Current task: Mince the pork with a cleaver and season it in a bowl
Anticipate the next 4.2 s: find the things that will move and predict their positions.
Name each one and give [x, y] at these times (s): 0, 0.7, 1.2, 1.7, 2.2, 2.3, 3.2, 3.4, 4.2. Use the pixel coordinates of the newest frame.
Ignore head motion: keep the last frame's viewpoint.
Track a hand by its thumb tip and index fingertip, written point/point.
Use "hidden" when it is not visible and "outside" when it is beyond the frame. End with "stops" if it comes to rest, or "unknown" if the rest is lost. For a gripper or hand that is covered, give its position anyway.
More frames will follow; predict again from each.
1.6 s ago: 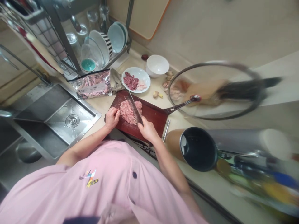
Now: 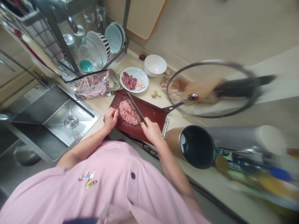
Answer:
steel cleaver with black handle: [136, 110] [137, 108] [137, 106] [142, 106] [133, 106] [129, 107] [124, 113] [125, 110] [132, 107]
right hand: [142, 122]/[141, 121] [143, 122]/[142, 119] [142, 121]/[141, 118] [145, 121]/[145, 119] [138, 122]/[137, 118] [137, 122]/[136, 118] [131, 126]/[129, 119] [130, 126]/[128, 119] [135, 122]/[134, 116]

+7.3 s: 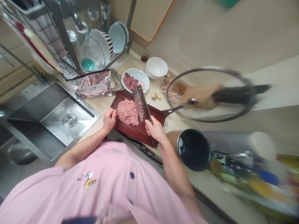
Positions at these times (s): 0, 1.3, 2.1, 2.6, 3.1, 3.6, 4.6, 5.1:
steel cleaver with black handle: [142, 106] [141, 106] [135, 110] [134, 113] [128, 114] [137, 117] [141, 123] [149, 110]
pile of minced pork: [128, 113] [128, 113] [128, 113] [128, 113] [128, 113] [128, 113] [139, 113] [135, 115]
left hand: [115, 111]/[116, 116] [116, 111]/[116, 116] [109, 110]/[113, 114] [107, 107]/[111, 112] [108, 104]/[111, 108] [124, 101]/[124, 100] [133, 110]/[134, 104] [122, 109]/[122, 112]
right hand: [144, 120]/[143, 120] [145, 112]/[149, 114] [145, 125]/[143, 120] [139, 126]/[138, 124] [134, 128]/[133, 124] [139, 128]/[139, 128] [139, 134]/[142, 136] [147, 128]/[148, 125]

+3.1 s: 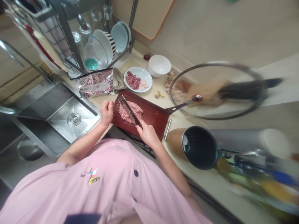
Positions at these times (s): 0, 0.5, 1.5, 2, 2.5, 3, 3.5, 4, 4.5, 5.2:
steel cleaver with black handle: [130, 111] [140, 114] [144, 121] [152, 107] [138, 110] [141, 110] [141, 111] [140, 112] [149, 113] [148, 110]
pile of minced pork: [130, 112] [130, 112] [141, 109] [137, 111] stops
left hand: [111, 102]/[114, 105] [127, 99]/[127, 98] [136, 108]/[137, 102] [124, 107]/[125, 109] [119, 112]/[123, 108] [121, 113]/[125, 109] [123, 112]/[124, 109] stops
right hand: [137, 126]/[136, 122] [142, 126]/[142, 125] [142, 131]/[145, 134] [150, 126]/[151, 123] [141, 124]/[141, 120] [145, 124]/[146, 120] [146, 125]/[146, 121] [144, 126]/[144, 122] [151, 124]/[152, 125] [147, 120]/[149, 122]

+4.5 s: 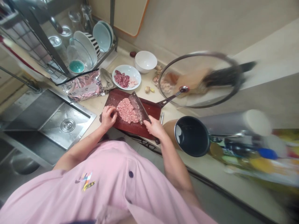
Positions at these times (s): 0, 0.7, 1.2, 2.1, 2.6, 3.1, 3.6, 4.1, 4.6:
steel cleaver with black handle: [140, 110] [139, 107] [127, 107] [132, 107] [127, 111] [149, 133] [129, 120] [141, 122] hidden
pile of minced pork: [128, 111] [128, 111] [128, 111] [128, 111] [128, 111] [128, 111] [124, 107] [138, 110] hidden
left hand: [116, 112]/[117, 110] [115, 111]/[116, 109] [110, 110]/[112, 108] [109, 111]/[111, 108] [110, 112]/[114, 107] [116, 109]/[123, 97] [121, 117]/[125, 100] [122, 111]/[128, 101] [123, 111]/[125, 108]
right hand: [144, 121]/[144, 122] [140, 118]/[142, 119] [137, 120]/[136, 120] [139, 119]/[138, 118] [135, 123]/[134, 122] [148, 144]/[151, 148] [127, 127]/[130, 130] [139, 130]/[142, 136] unknown

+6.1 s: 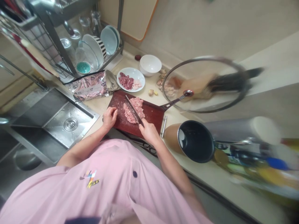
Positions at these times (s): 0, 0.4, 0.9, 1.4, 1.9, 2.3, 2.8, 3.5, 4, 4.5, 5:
steel cleaver with black handle: [134, 111] [134, 110] [135, 110] [131, 110] [128, 112] [128, 114] [138, 108] [150, 105] [144, 101] [139, 107] [136, 107]
right hand: [141, 124]/[140, 122] [140, 125]/[140, 122] [140, 125]/[140, 122] [139, 127]/[139, 125] [136, 128]/[136, 125] [137, 127]/[137, 124] [145, 121]/[145, 119] [153, 118]/[152, 117] [151, 117]/[150, 114] [144, 118]/[144, 116] [142, 120]/[142, 114]

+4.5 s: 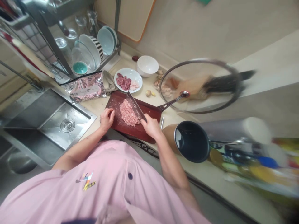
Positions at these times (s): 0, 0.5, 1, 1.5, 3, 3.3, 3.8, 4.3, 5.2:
steel cleaver with black handle: [136, 108] [133, 109] [130, 110] [141, 109] [138, 115] [153, 127] [132, 107] [132, 107] [131, 110]
right hand: [141, 119]/[141, 117] [140, 121]/[140, 115] [138, 124]/[138, 119] [146, 121]/[146, 119] [141, 127]/[141, 127] [150, 136]/[153, 139] [138, 121]/[138, 119] stops

